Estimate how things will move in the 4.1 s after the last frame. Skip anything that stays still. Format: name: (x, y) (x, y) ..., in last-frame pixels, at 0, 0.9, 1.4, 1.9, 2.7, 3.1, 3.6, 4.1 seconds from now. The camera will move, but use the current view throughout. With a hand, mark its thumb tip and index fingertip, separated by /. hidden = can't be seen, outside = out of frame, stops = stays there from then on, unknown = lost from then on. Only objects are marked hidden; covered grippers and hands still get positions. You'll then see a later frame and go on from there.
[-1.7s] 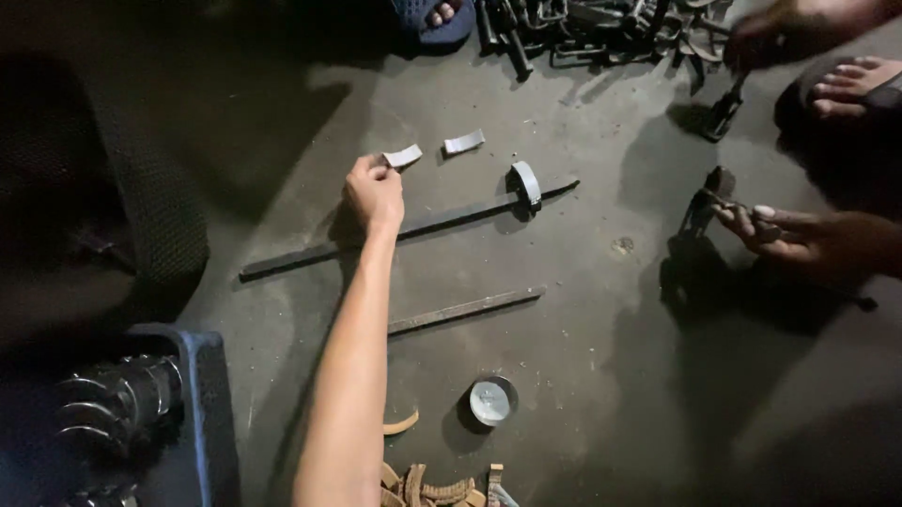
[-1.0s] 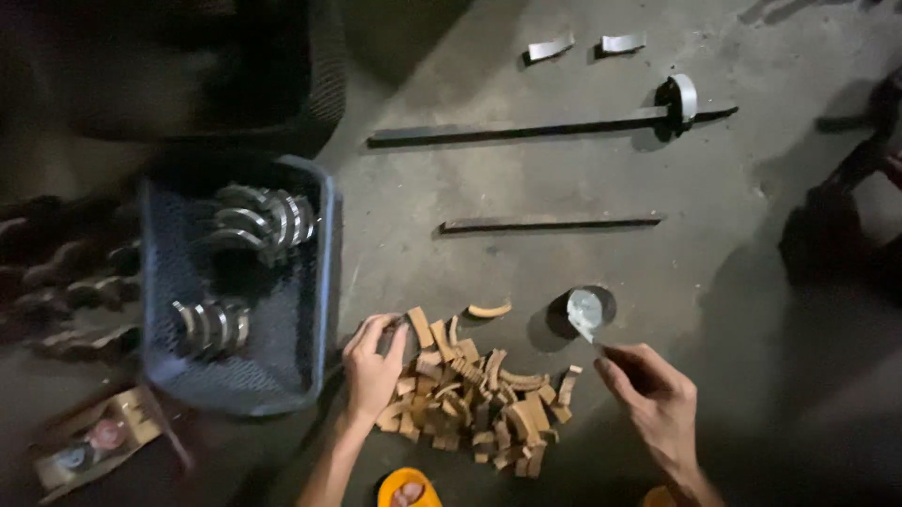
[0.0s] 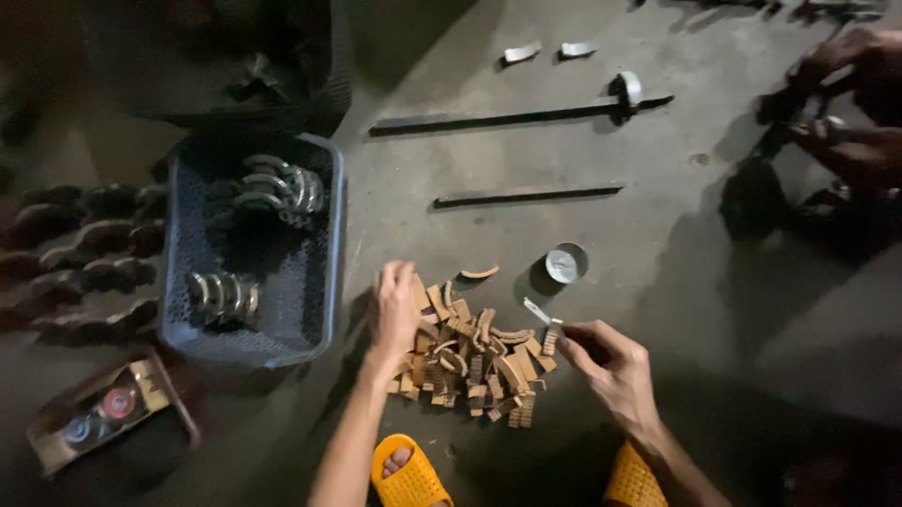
metal glue spatula: (550, 321) (575, 297) (540, 326) (559, 308) (541, 322) (554, 315) (553, 312) (587, 299)
curved brake lining strip: (419, 292) (495, 301) (518, 306) (511, 308) (523, 309) (511, 311) (520, 316) (510, 304)
left hand: (405, 288)/(416, 265) (468, 314)/(474, 295) (518, 346)/(496, 327) (510, 345)/(488, 331) (518, 348)/(496, 332) (512, 351)/(492, 335) (515, 351)/(495, 348) (501, 336)/(487, 307)
right hand: (561, 348)/(560, 333) (585, 318)/(597, 296) (552, 336)/(544, 354) (579, 334)/(576, 329) (547, 340)/(550, 318) (567, 332)/(569, 313) (564, 326)/(562, 322) (591, 320)/(591, 308)

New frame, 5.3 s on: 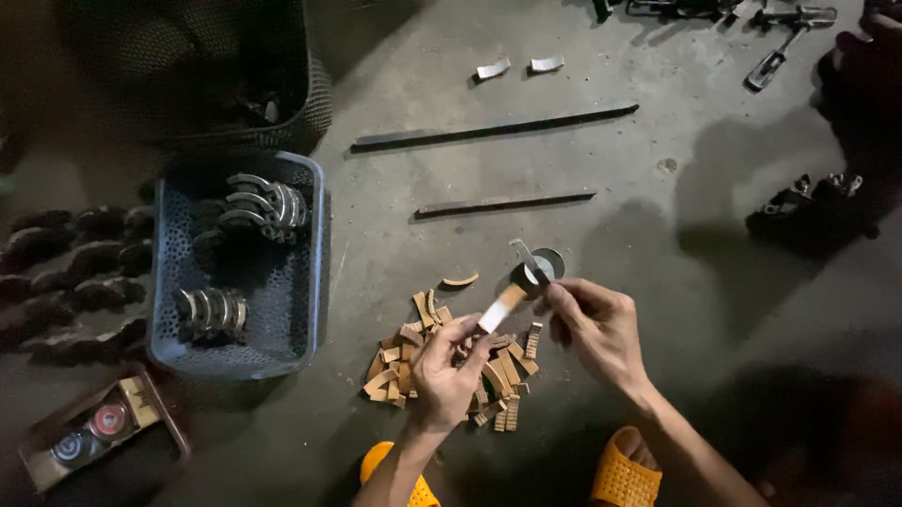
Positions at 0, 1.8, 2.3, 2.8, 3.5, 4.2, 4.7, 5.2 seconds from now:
metal glue spatula: (536, 270) (537, 381) hidden hidden (570, 286) (572, 282) (584, 280) (567, 282)
curved brake lining strip: (502, 307) (475, 266) (555, 99) (562, 76) stops
left hand: (492, 340)/(478, 321) (478, 291)/(468, 276) (558, 101)/(553, 95) (535, 102)/(533, 92) (543, 305)/(551, 243) (360, 332)/(346, 311) (120, 308)/(109, 299) (201, 274)/(196, 274)
right hand: (548, 295)/(537, 291) (550, 397)/(547, 402) unknown

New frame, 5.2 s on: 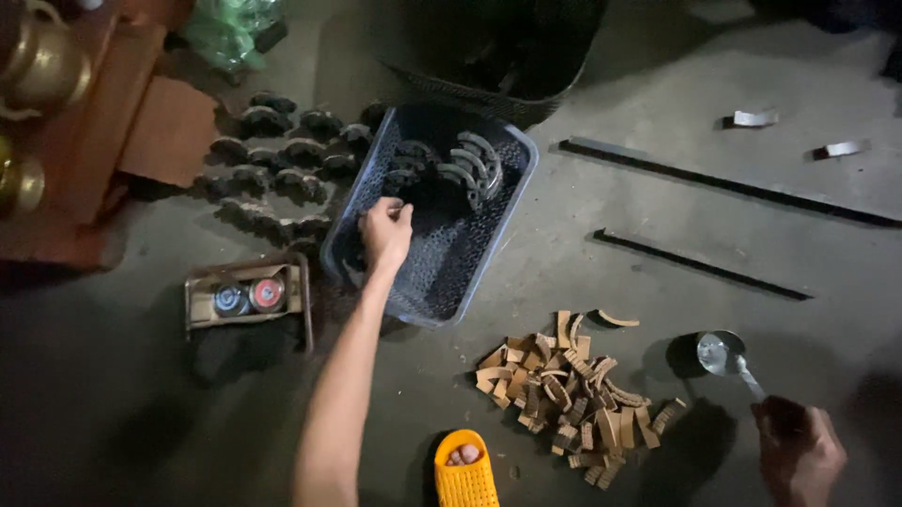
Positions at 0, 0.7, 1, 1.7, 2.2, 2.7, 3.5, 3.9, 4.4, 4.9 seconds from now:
metal glue spatula: (754, 386) (780, 412) (785, 409) (792, 486) (827, 506) (829, 497) (865, 477) (874, 440) (778, 495) (791, 504)
curved metal brake shoe: hidden (396, 193) (524, 296) (765, 426) (764, 424) (781, 446) (776, 474) (771, 436) (890, 224) (881, 218)
left hand: (406, 209)/(400, 207) (398, 214)/(401, 208) (527, 336)/(534, 325) (782, 504)/(777, 480) (781, 502)/(776, 477) outside/(787, 488) outside (768, 490)/(768, 481) (901, 251)/(900, 240) (882, 253)/(875, 253)
right hand: (759, 412)/(773, 410) (780, 433)/(808, 430) (792, 435)/(786, 425) outside outside outside outside/(856, 503) (861, 483)/(884, 458) outside outside

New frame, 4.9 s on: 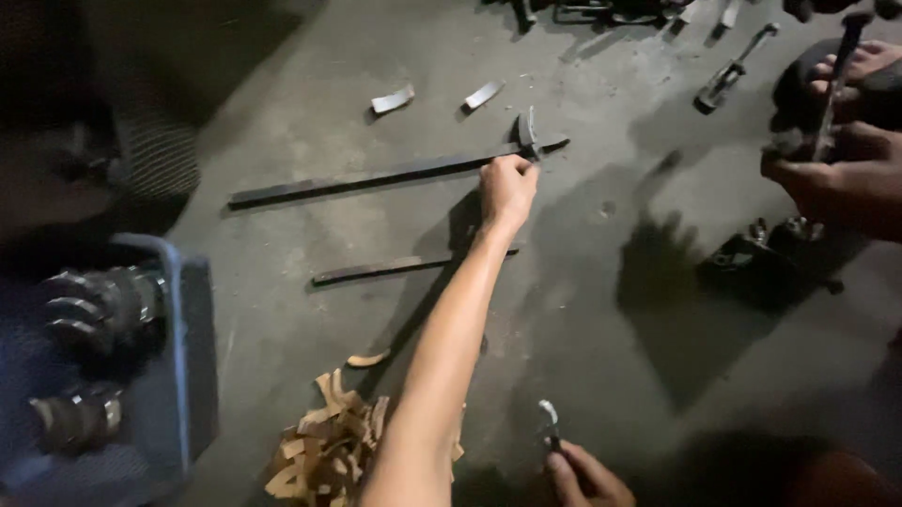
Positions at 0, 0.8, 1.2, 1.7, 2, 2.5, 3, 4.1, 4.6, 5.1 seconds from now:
metal glue spatula: (552, 432) (473, 386) (484, 396) (455, 437) outside outside outside (514, 505) (534, 406) (554, 427)
curved metal brake shoe: hidden hidden hidden outside outside outside outside outside (422, 397) (504, 139)
left hand: (529, 173)/(529, 173) outside (61, 321)/(81, 319) outside outside outside outside outside (414, 438)/(421, 414) (509, 169)/(502, 163)
right hand: (555, 465)/(554, 446) (479, 418)/(490, 406) (488, 427)/(496, 413) (465, 470)/(471, 449) outside outside outside outside (533, 449)/(536, 423) (553, 456)/(553, 438)

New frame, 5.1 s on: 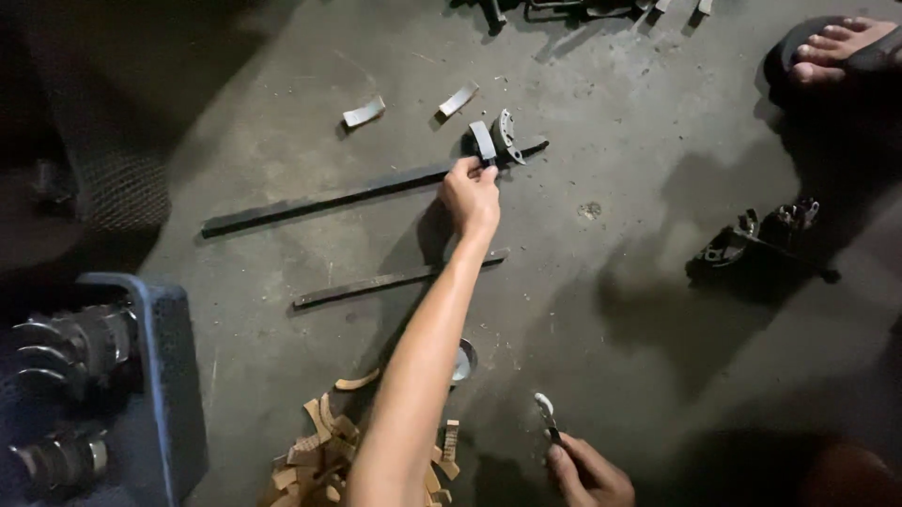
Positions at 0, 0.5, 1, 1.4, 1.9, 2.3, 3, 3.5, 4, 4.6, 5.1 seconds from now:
metal glue spatula: (551, 425) (537, 419) (494, 391) (514, 383) (466, 411) outside outside outside outside outside (487, 445)
curved metal brake shoe: hidden hidden hidden hidden outside outside outside outside outside outside (433, 232)
left hand: (489, 171)/(482, 166) (473, 234)/(472, 233) outside (41, 350)/(59, 353) outside outside outside outside outside outside (433, 264)/(430, 245)
right hand: (553, 455)/(551, 437) (541, 453)/(538, 432) (507, 420)/(507, 408) (519, 407)/(524, 399) (477, 443)/(483, 426) outside outside outside outside outside (506, 478)/(498, 454)

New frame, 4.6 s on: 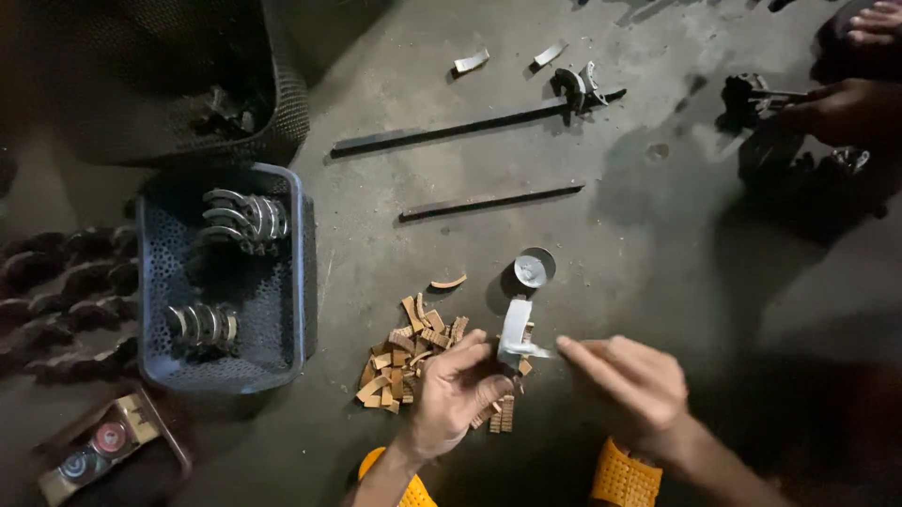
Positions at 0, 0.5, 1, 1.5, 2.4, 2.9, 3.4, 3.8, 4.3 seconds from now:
metal glue spatula: (545, 353) (554, 342) (564, 354) (561, 312) (545, 303) (549, 315) (523, 369) (532, 396) (531, 391)
curved metal brake shoe: (514, 331) (530, 140) (563, 92) (554, 102) stops
curved metal brake shoe: hidden hidden hidden hidden (170, 283) (443, 327) (489, 356) (483, 357) (493, 366)
left hand: (514, 386)/(521, 369) (523, 175)/(519, 164) (562, 121)/(559, 110) (341, 340)/(342, 329) (193, 302)/(199, 293) (459, 379)/(458, 367) (499, 419)/(499, 394) (497, 418)/(488, 406) (500, 431)/(488, 411)
right hand: (579, 355)/(571, 331) (570, 368)/(563, 348) (578, 379)/(573, 364) (576, 343)/(572, 328) (554, 333)/(556, 315) (578, 339)/(565, 320) (541, 380)/(540, 386) (565, 407)/(568, 403) (562, 407)/(561, 409)

